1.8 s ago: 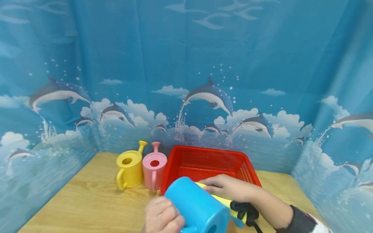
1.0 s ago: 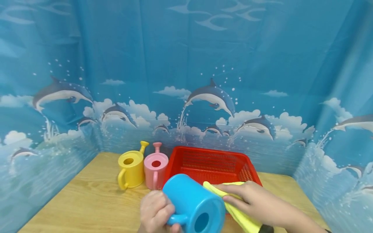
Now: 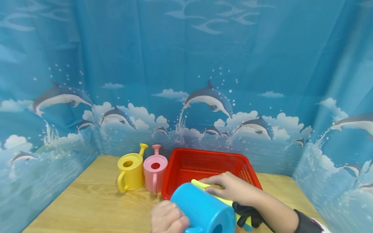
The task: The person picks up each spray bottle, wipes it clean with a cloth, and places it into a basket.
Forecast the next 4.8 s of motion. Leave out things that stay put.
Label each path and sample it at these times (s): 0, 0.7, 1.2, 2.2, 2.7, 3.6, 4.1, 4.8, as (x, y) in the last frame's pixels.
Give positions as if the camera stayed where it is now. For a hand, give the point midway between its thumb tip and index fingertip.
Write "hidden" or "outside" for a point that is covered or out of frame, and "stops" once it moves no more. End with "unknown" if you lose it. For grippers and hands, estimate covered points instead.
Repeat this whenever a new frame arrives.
blue watering can: (200, 209) (204, 209) (199, 206) (188, 198) (186, 192) (193, 175) (194, 168) (195, 171)
yellow cloth with dark trim: (224, 202) (241, 211) (249, 202) (273, 197) (282, 196) (281, 196) (274, 197) (279, 196)
right hand: (201, 189) (215, 192) (233, 184) unknown

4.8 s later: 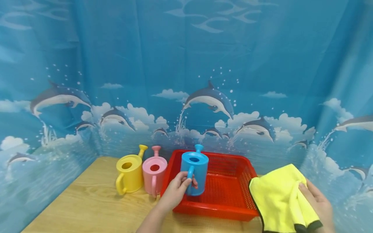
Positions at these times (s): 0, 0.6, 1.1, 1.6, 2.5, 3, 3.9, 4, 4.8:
blue watering can: (195, 173) (190, 179) (187, 181) stops
left hand: (192, 177) (189, 189) (186, 197) (186, 197) (185, 197) (164, 170) (127, 169) (123, 171) (119, 183)

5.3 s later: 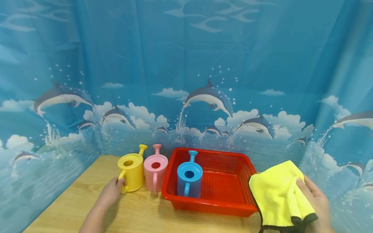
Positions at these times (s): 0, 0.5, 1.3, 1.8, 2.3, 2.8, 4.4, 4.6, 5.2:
yellow watering can: (131, 173) (128, 175) (126, 179) (123, 175) (126, 170) (154, 175) (206, 191) (202, 190) (195, 188)
yellow cloth with dark trim: (280, 195) (280, 196) (281, 196) (280, 196) (279, 196) (278, 196) (229, 186) (232, 186) (226, 183)
left hand: (121, 181) (120, 175) (115, 170) (110, 166) (102, 165) (128, 170) (189, 178) stops
right hand: (299, 177) (299, 176) (301, 178) (299, 177) (295, 176) (296, 177) (229, 181) (208, 186) (198, 186)

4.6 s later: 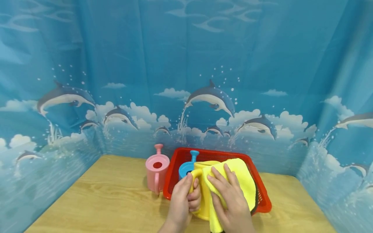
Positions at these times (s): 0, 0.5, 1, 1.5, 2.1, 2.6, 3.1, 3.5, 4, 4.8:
yellow watering can: (204, 191) (198, 188) (198, 184) (198, 176) (195, 184) (192, 176) (198, 177) (198, 185) (201, 187) (204, 183)
yellow cloth with dark trim: (234, 186) (228, 183) (229, 187) (226, 194) (223, 179) (215, 182) (225, 193) (221, 184) (222, 179) (227, 190)
left hand: (192, 180) (190, 180) (187, 179) (177, 176) (185, 181) (181, 179) (177, 178) (182, 181) (182, 182) (176, 180)
right hand: (210, 187) (199, 186) (200, 194) (196, 214) (195, 178) (196, 189) (202, 208) (204, 186) (206, 177) (210, 201)

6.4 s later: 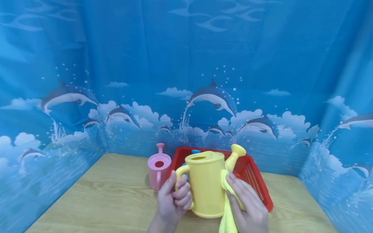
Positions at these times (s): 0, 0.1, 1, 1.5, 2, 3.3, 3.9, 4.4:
yellow watering can: (207, 184) (208, 185) (197, 178) (203, 181) (209, 186) (203, 180) (211, 185) (205, 181)
yellow cloth with dark trim: (230, 197) (230, 195) (223, 203) (229, 201) (236, 176) (233, 203) (236, 178) (232, 201)
left hand: (175, 180) (176, 181) (163, 178) (166, 182) (173, 188) (167, 184) (176, 186) (172, 184)
right hand: (226, 184) (226, 178) (223, 188) (226, 181) (232, 160) (228, 181) (232, 160) (230, 178)

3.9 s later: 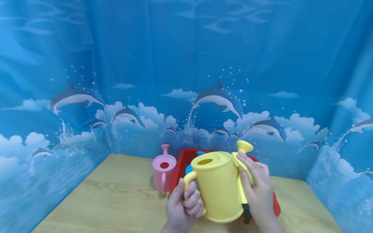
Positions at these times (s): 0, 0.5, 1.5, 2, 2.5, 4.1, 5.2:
yellow watering can: (217, 187) (211, 183) (209, 180) (211, 181) (212, 181) (215, 197) (207, 197)
yellow cloth with dark trim: (243, 181) (239, 205) (273, 202) (276, 202) (278, 199) (278, 203) (241, 192)
left hand: (181, 188) (178, 186) (181, 185) (194, 195) (202, 205) (212, 221) (217, 226)
right hand: (238, 163) (236, 181) (288, 180) (289, 180) (294, 178) (287, 180) (216, 228)

